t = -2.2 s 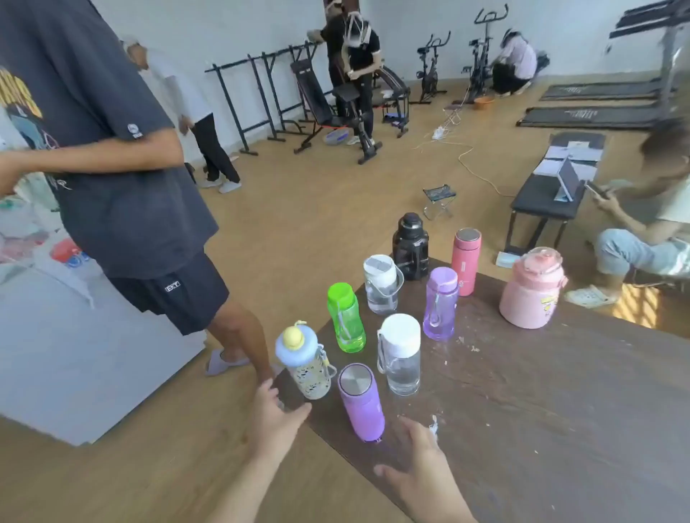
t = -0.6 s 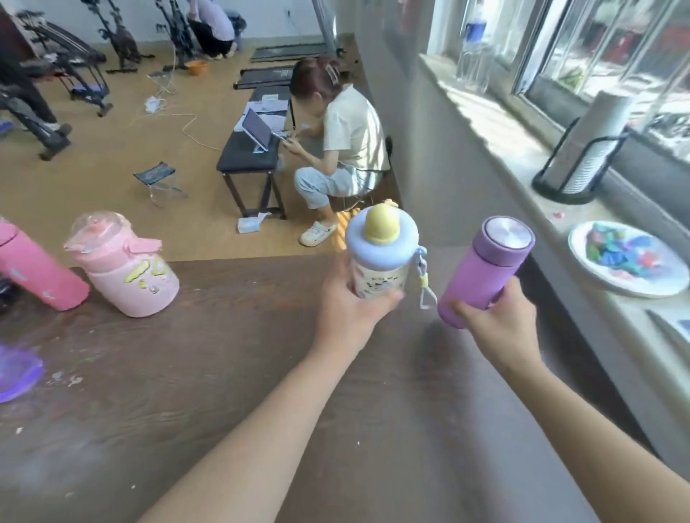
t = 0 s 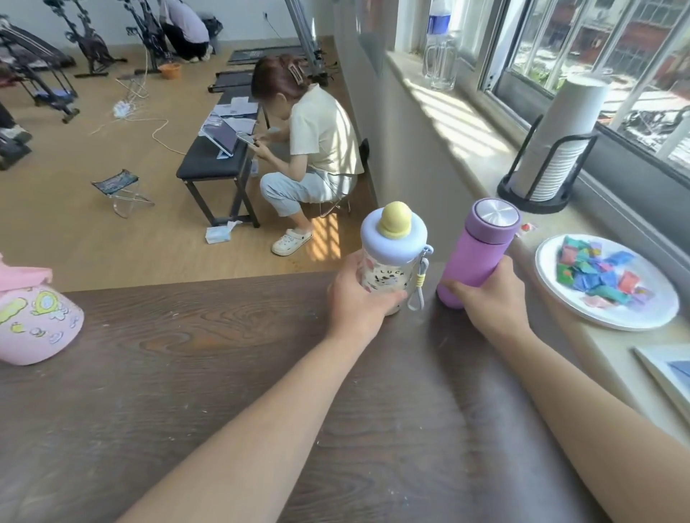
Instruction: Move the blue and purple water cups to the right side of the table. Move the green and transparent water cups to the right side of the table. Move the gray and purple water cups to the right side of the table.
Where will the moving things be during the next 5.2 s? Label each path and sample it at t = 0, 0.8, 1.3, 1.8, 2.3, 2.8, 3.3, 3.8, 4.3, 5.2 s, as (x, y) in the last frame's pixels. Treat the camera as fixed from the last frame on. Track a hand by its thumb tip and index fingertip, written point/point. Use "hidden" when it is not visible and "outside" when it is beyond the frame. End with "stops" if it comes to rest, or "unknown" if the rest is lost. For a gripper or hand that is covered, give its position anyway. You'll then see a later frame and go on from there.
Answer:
green plastic bottle: outside outside outside outside outside (345, 346) (410, 339) (408, 353) stops
clear bottle with white lid: outside outside outside outside outside (451, 378) (510, 333) (508, 338) stops
left hand: (403, 294)/(377, 260) (156, 443)/(150, 402) outside outside outside (370, 408)/(334, 354) (424, 396)/(397, 349) (406, 426)/(371, 348) (18, 479)/(5, 479) outside
right hand: (450, 283)/(476, 266) (252, 441)/(256, 411) outside outside outside (407, 420)/(448, 393) (464, 365)/(502, 342) (462, 425)/(499, 411) (65, 465)/(76, 443) outside

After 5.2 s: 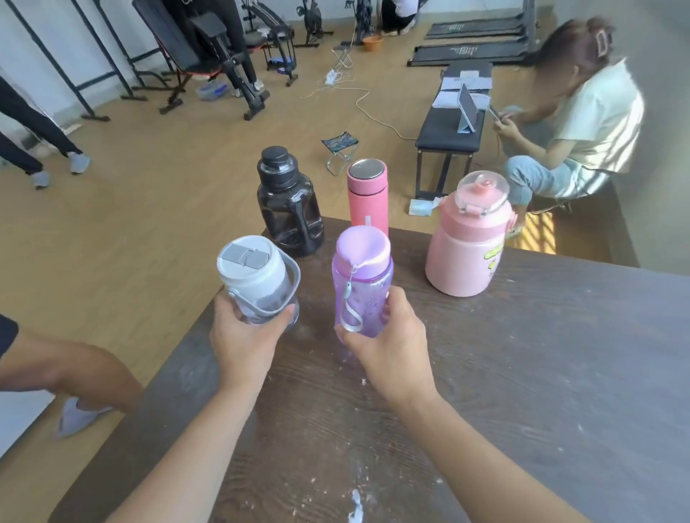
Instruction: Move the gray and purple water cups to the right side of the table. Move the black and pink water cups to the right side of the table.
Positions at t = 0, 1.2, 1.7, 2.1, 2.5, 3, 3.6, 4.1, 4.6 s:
clear cup with gray lid and handle: (259, 283) outside outside outside stops
translucent purple bottle with strap: (361, 283) hidden outside hidden hidden hidden hidden hidden hidden
large black bottle: (289, 202) (289, 202) (289, 202) (289, 202) (289, 202) (289, 202) (284, 212) (386, 337) outside
slim pink thermos with steel top: (368, 196) (368, 196) (368, 196) (368, 196) (368, 196) (368, 196) (371, 217) (494, 360) hidden
left hand: (295, 306)/(252, 288) outside outside outside (561, 429)/(589, 407) (306, 250)/(253, 226) (315, 236)/(271, 207) (428, 401)/(359, 320) outside
right hand: (340, 328)/(366, 306) outside outside outside (667, 493)/(689, 462) (359, 289)/(383, 252) (355, 250)/(383, 230) (462, 406)/(499, 366) outside

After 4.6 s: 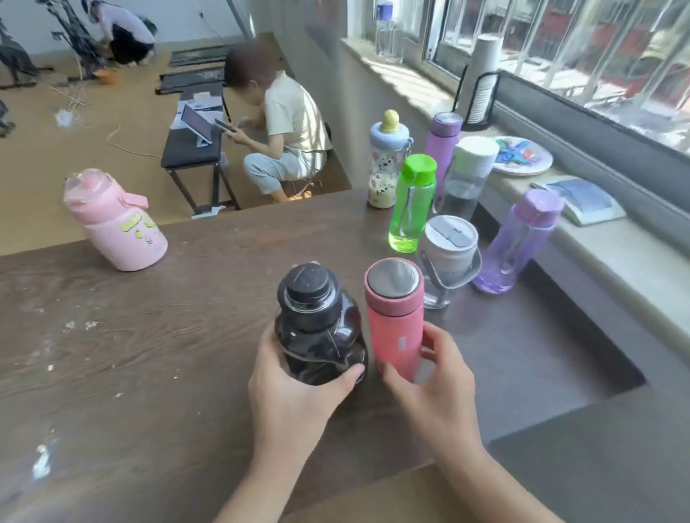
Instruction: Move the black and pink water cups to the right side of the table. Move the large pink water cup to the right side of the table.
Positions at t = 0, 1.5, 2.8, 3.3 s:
large black bottle: (319, 326) (495, 344) hidden hidden
slim pink thermos with steel top: (395, 318) (594, 322) hidden hidden
large pink jug with clear cap: (116, 221) (116, 221) (204, 200) (315, 177)
left hand: (362, 377)/(304, 317) (356, 356)/(349, 318) (204, 225)/(187, 203) (317, 206)/(298, 178)
right hand: (380, 368)/(407, 326) (397, 420)/(400, 401) (203, 232)/(218, 205) (308, 209)/(325, 180)

